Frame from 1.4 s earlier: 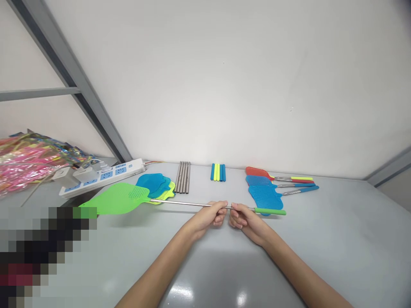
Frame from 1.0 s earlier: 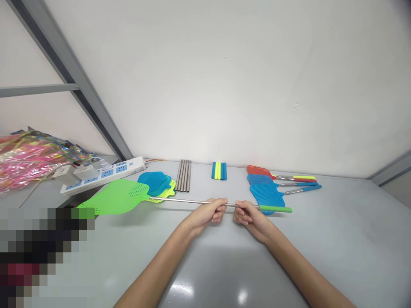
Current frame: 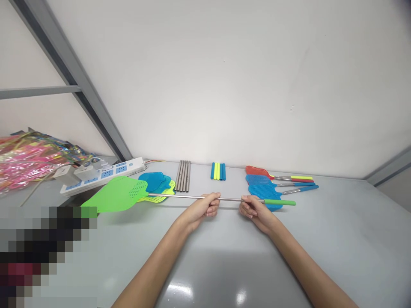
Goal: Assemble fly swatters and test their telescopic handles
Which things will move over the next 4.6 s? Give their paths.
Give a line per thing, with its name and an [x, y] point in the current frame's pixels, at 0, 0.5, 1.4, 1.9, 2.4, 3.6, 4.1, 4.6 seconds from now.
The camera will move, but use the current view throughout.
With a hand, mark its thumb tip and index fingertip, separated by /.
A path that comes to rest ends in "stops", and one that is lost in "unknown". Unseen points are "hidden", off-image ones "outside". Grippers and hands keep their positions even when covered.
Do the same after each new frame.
green telescopic fly swatter: [187, 197] [190, 196] [174, 206] [176, 207] [177, 206] [177, 201] [175, 202] [171, 199]
left hand: [221, 194]/[211, 203] [220, 193]/[209, 202] [230, 202]/[225, 218] [231, 202]/[225, 219] [231, 202]/[225, 217] [229, 199]/[218, 212] [228, 200]/[217, 212] [222, 197]/[211, 208]
right hand: [243, 196]/[250, 210] [244, 196]/[252, 209] [233, 202]/[239, 218] [232, 205]/[239, 219] [233, 203]/[239, 218] [235, 200]/[246, 213] [237, 201]/[247, 215] [243, 198]/[254, 212]

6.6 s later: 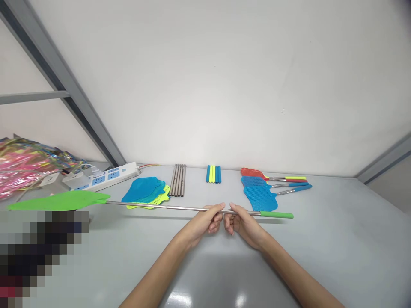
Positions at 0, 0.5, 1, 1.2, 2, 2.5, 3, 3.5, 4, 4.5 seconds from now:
green telescopic fly swatter: [157, 206] [162, 206] [156, 208] [156, 210] [158, 205] [158, 202] [158, 200] [157, 199] [156, 196] [153, 193]
left hand: [223, 204]/[216, 222] [223, 203]/[214, 223] [220, 204]/[209, 218] [219, 205]/[207, 218] [213, 201]/[200, 214] [210, 199]/[196, 211] [207, 197]/[193, 210] [205, 196]/[190, 208] [201, 195]/[186, 207] [206, 193]/[196, 209]
right hand: [233, 203]/[228, 227] [233, 203]/[229, 228] [236, 202]/[246, 216] [236, 202]/[248, 214] [245, 197]/[258, 209] [247, 197]/[260, 209] [249, 195]/[263, 208] [252, 194]/[264, 206] [253, 194]/[266, 206] [247, 197]/[255, 209]

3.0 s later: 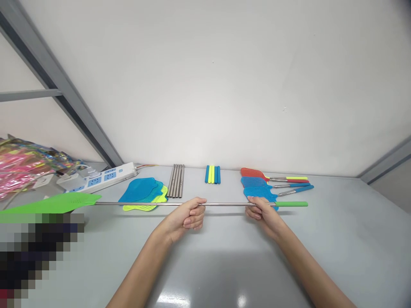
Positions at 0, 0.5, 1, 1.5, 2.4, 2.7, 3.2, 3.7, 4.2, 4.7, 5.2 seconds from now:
green telescopic fly swatter: [154, 204] [153, 203] [151, 200] [149, 196] [163, 208] [165, 209] [165, 209] [166, 206] [169, 207] [148, 202] [146, 202]
left hand: [205, 200]/[191, 213] [203, 199]/[187, 212] [199, 198]/[183, 210] [204, 196]/[193, 212] [221, 206]/[211, 223] [219, 206]/[209, 220] [219, 207]/[209, 220] [217, 206]/[208, 218] [217, 206]/[208, 217] [216, 203]/[205, 214] [212, 201]/[202, 212]
right hand: [249, 198]/[263, 211] [252, 196]/[265, 209] [253, 196]/[267, 209] [246, 199]/[255, 212] [237, 205]/[244, 223] [237, 204]/[245, 221] [236, 204]/[245, 220] [236, 204]/[243, 221] [236, 204]/[244, 218] [237, 204]/[242, 212] [242, 202]/[246, 207]

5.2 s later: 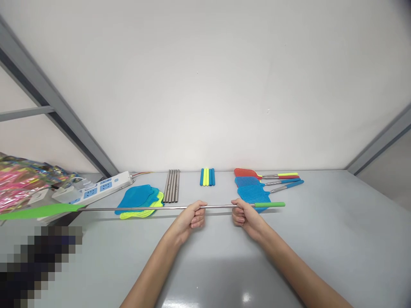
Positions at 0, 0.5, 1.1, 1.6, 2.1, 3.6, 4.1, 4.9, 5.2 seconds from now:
green telescopic fly swatter: [141, 209] [140, 207] [139, 207] [139, 207] [140, 206] [169, 202] [185, 212] [226, 197] [236, 206]
left hand: [206, 203]/[196, 214] [202, 201]/[191, 212] [198, 200]/[187, 212] [196, 200]/[185, 211] [194, 200]/[182, 211] [188, 196]/[178, 210] [208, 204]/[199, 218] [187, 194]/[182, 208] [205, 205]/[202, 221]
right hand: [235, 201]/[239, 206] [239, 198]/[240, 202] [243, 196]/[242, 199] [245, 196]/[246, 198] [247, 195]/[249, 198] [262, 187]/[271, 200] [231, 203]/[224, 201] [252, 191]/[249, 194] [241, 198]/[236, 203]

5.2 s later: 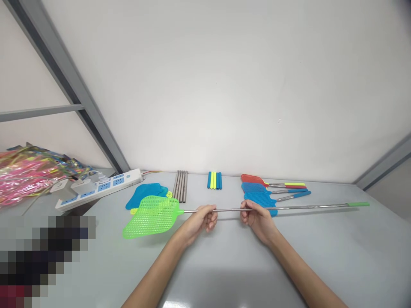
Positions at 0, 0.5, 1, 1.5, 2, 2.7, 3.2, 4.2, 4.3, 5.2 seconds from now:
green telescopic fly swatter: [245, 210] [251, 214] [248, 215] [257, 214] [244, 215] [242, 216] [250, 219] [255, 228] [261, 232] [288, 220]
left hand: [215, 206]/[212, 221] [215, 209]/[216, 226] [215, 207]/[226, 231] [218, 209]/[230, 223] [226, 215]/[227, 215] [225, 214]/[225, 220] [222, 214]/[226, 232] [227, 222]/[232, 250] [226, 221]/[233, 249] [185, 192]/[199, 196]
right hand: [250, 203]/[245, 208] [245, 207]/[239, 212] [246, 204]/[240, 226] [244, 206]/[243, 229] [244, 205]/[247, 228] [243, 206]/[245, 230] [240, 209]/[241, 234] [233, 217]/[234, 244] [232, 217]/[233, 244] [246, 202]/[249, 222]

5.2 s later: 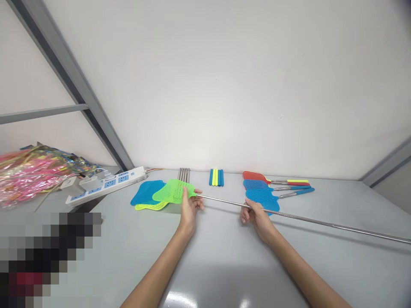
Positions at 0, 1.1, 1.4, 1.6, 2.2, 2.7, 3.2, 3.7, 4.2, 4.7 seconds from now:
left hand: [186, 189]/[200, 193] [200, 197]/[207, 199] [202, 198]/[210, 201] [203, 198]/[211, 202] [207, 201]/[215, 204] [208, 202]/[216, 206] [205, 209]/[213, 212] [206, 208]/[216, 211] [208, 208]/[218, 210] [212, 209]/[223, 211]
right hand: [247, 199]/[250, 218] [246, 202]/[242, 223] [245, 203]/[240, 224] [246, 202]/[241, 224] [245, 203]/[240, 224] [243, 205]/[240, 225] [240, 207]/[237, 228] stops

